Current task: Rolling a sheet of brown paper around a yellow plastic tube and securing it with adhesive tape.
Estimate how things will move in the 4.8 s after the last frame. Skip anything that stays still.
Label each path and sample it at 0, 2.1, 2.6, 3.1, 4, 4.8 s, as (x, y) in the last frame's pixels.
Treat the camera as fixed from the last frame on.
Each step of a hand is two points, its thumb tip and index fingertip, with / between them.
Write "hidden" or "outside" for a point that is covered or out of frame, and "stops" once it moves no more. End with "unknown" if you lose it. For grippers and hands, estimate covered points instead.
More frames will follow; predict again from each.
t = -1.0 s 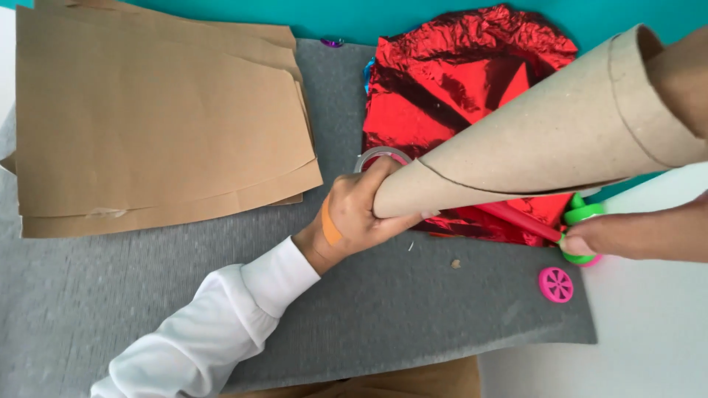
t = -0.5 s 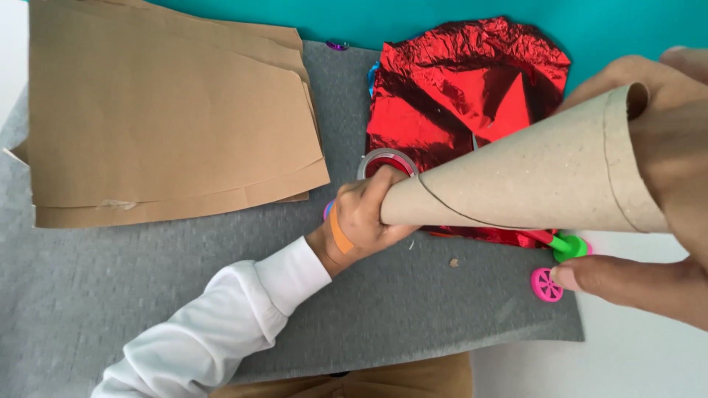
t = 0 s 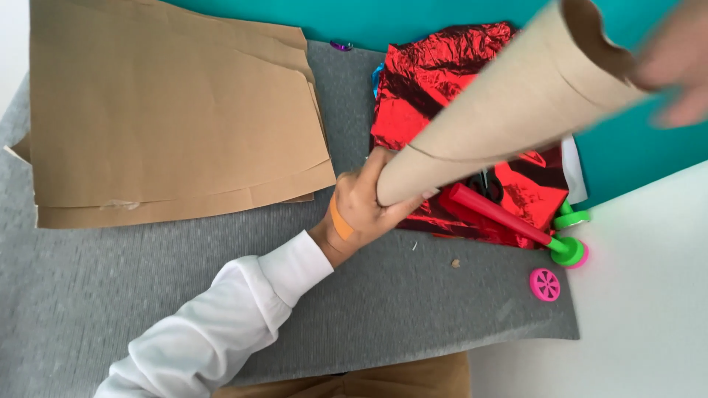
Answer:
rolled brown paper sheet: (498, 116) (462, 306) (462, 310) (453, 314) (313, 35) (302, 52)
black-handled scissors: (485, 182) (509, 362) (531, 270) (560, 148) (503, 169) (503, 169)
left hand: (427, 195)/(404, 170) (430, 237)/(424, 221) (424, 235)/(422, 220) (416, 224)/(409, 213) (335, 32)/(351, 60) outside
right hand: (664, 146)/(638, 143) (675, 180)/(672, 168) unknown

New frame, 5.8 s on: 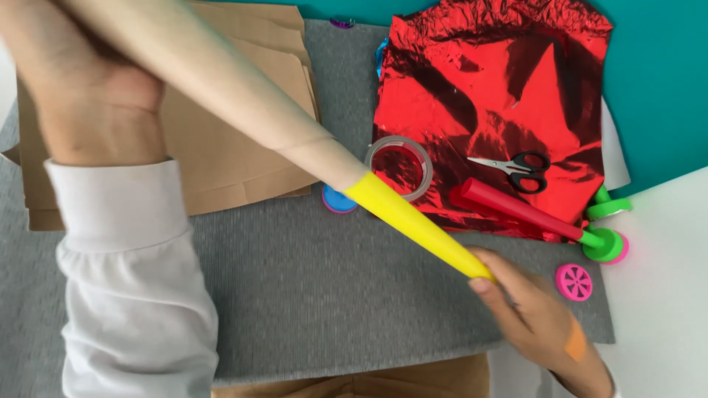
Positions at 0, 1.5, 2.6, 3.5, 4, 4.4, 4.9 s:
rolled brown paper sheet: (210, 77) (306, 29) (306, 29) (306, 29) (325, 71) (344, 113) (373, 176)
yellow plastic tube: (415, 224) (407, 107) (331, 91) (524, 92) (477, 114) stops
blue and pink horn mouthpiece: (338, 199) (338, 199) (379, 220) (511, 211) (527, 186) (550, 190) (550, 190)
roll of clear adhesive tape: (397, 169) (397, 169) (397, 169) (397, 169) (397, 169) (399, 157) (498, 132)
left hand: outside (274, 77)/(222, 39) (389, 83)/(373, 115) (371, 67)/(372, 44) unknown
right hand: (483, 285)/(471, 256) (340, 186)/(338, 163) (358, 212)/(366, 200) (500, 178)/(515, 179) (517, 151)/(544, 129) (390, 195)/(388, 171) (470, 175)/(495, 124)

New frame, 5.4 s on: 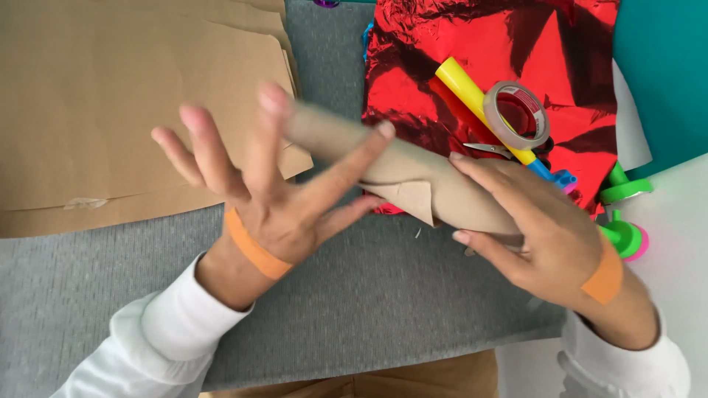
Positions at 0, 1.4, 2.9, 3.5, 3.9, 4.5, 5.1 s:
rolled brown paper sheet: (409, 177) (334, 197) (311, 185) (312, 197) (308, 194) (313, 187) (296, 232)
yellow plastic tube: (478, 103) (478, 103) (478, 103) (485, 106) (511, 105) (362, 240) (427, 277)
blue and pink horn mouthpiece: (559, 180) (559, 180) (559, 180) (555, 176) (574, 217) (456, 301) (465, 284)
left hand: (400, 200)/(385, 123) (377, 255)/(387, 210) (383, 335)/(425, 214) (387, 327)/(421, 212) (387, 326)/(418, 213) (396, 319)/(401, 195) (361, 372)/(365, 330)
right hand: (460, 239)/(457, 159) (490, 185)/(476, 177) (392, 157)/(413, 112) (529, 177)/(549, 154) (551, 201)/(550, 177) (435, 311)/(431, 277) (433, 298)/(437, 292)

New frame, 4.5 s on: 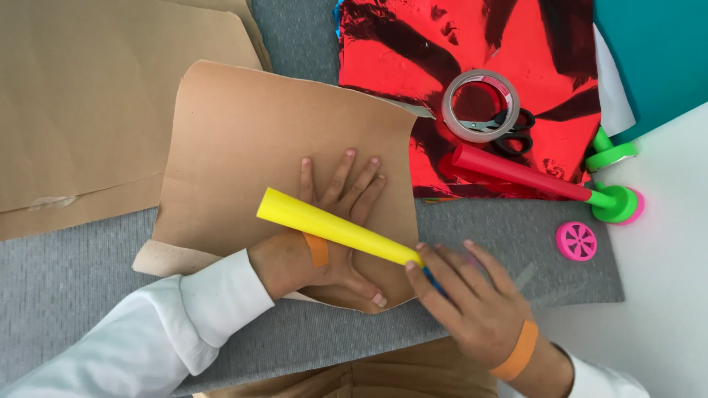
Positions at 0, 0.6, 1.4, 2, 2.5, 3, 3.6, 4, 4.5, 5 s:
rolled brown paper sheet: (285, 177) (269, 227) (272, 216) (283, 212) (288, 212) (283, 210) (277, 200) (266, 179) (288, 179) (273, 185)
yellow plastic tube: (337, 230) (408, 261) hidden hidden hidden hidden hidden hidden hidden hidden
blue and pink horn mouthpiece: (438, 284) (448, 265) (447, 257) (438, 247) (454, 246) (463, 295) (461, 286) (474, 276) (457, 275) (444, 275)
left hand: (383, 304)/(379, 178) (347, 362)/(348, 321) (326, 312)/(340, 293) (360, 301)/(376, 282) (393, 270)/(405, 248) (397, 262)/(402, 260) (419, 247)/(404, 251) (423, 238)/(414, 235) (422, 241)/(407, 243) (413, 233)/(396, 240)
right hand: (420, 295)/(412, 262) (418, 281)/(421, 275) (413, 275)/(417, 258) (411, 256)/(417, 237) (420, 266)/(419, 249) (429, 289)/(435, 267) (435, 277)/(443, 253) (444, 281)/(448, 254) (429, 278)/(435, 255) (425, 267)/(434, 240)

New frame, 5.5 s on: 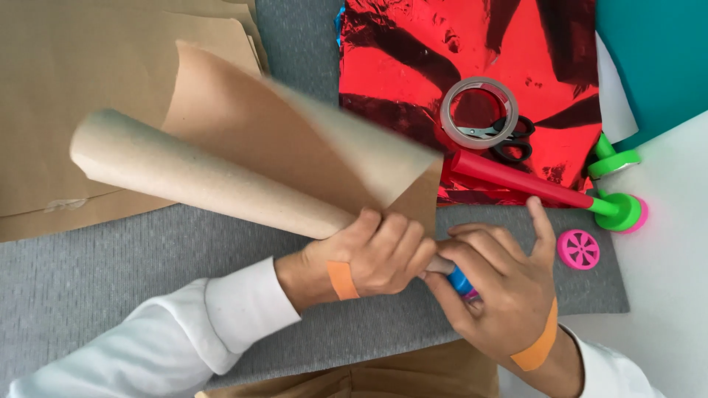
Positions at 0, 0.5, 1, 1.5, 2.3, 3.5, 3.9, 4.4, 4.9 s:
rolled brown paper sheet: (277, 166) (276, 163) (276, 158) (289, 152) (278, 141) (284, 144) (291, 136) (282, 133) (292, 128)
blue and pink horn mouthpiece: (464, 283) (455, 273) (451, 272) (463, 273) (438, 281) (438, 275) (436, 281) (434, 287) (434, 279)
left hand: (438, 240)/(406, 237) (422, 218)/(410, 227) (435, 233)/(414, 226) (438, 230)/(404, 232) (416, 224)/(398, 233) (416, 223)/(401, 213) (388, 193)/(381, 199) (391, 196)/(390, 198) (396, 193)/(400, 195)
right hand: (423, 267)/(438, 253) (431, 253)/(439, 242) (424, 261)/(441, 252) (418, 270)/(449, 251) (415, 270)/(429, 257) (410, 253)/(418, 240) (429, 245)/(437, 227) (413, 267)/(416, 250) (411, 248)/(427, 235)

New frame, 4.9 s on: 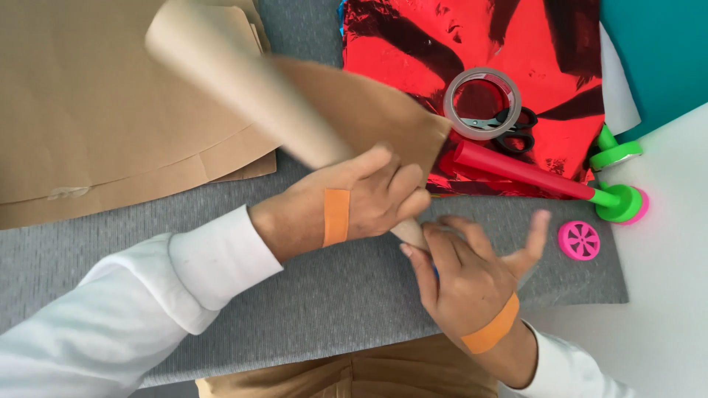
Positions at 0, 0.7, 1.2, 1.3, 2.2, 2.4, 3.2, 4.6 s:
rolled brown paper sheet: (293, 116) (296, 126) (338, 126) (334, 124) (324, 119) (320, 118) (315, 140) (358, 40)
blue and pink horn mouthpiece: (435, 269) (436, 297) (436, 319) (437, 313) (433, 282) (432, 298) (446, 322) (381, 227)
left hand: (397, 183)/(401, 184) (404, 183)/(400, 185) (412, 206)/(410, 210) (411, 200)/(410, 202) (415, 183)/(415, 182) (410, 192)/(410, 189) (396, 200)/(393, 201) (387, 41)/(409, 2)
right hand: (411, 239)/(428, 225) (402, 239)/(421, 220) (410, 275)/(400, 277) (410, 265)/(398, 273) (403, 250)/(413, 234) (405, 251)/(402, 243) (404, 254)/(383, 264) (362, 130)/(342, 123)

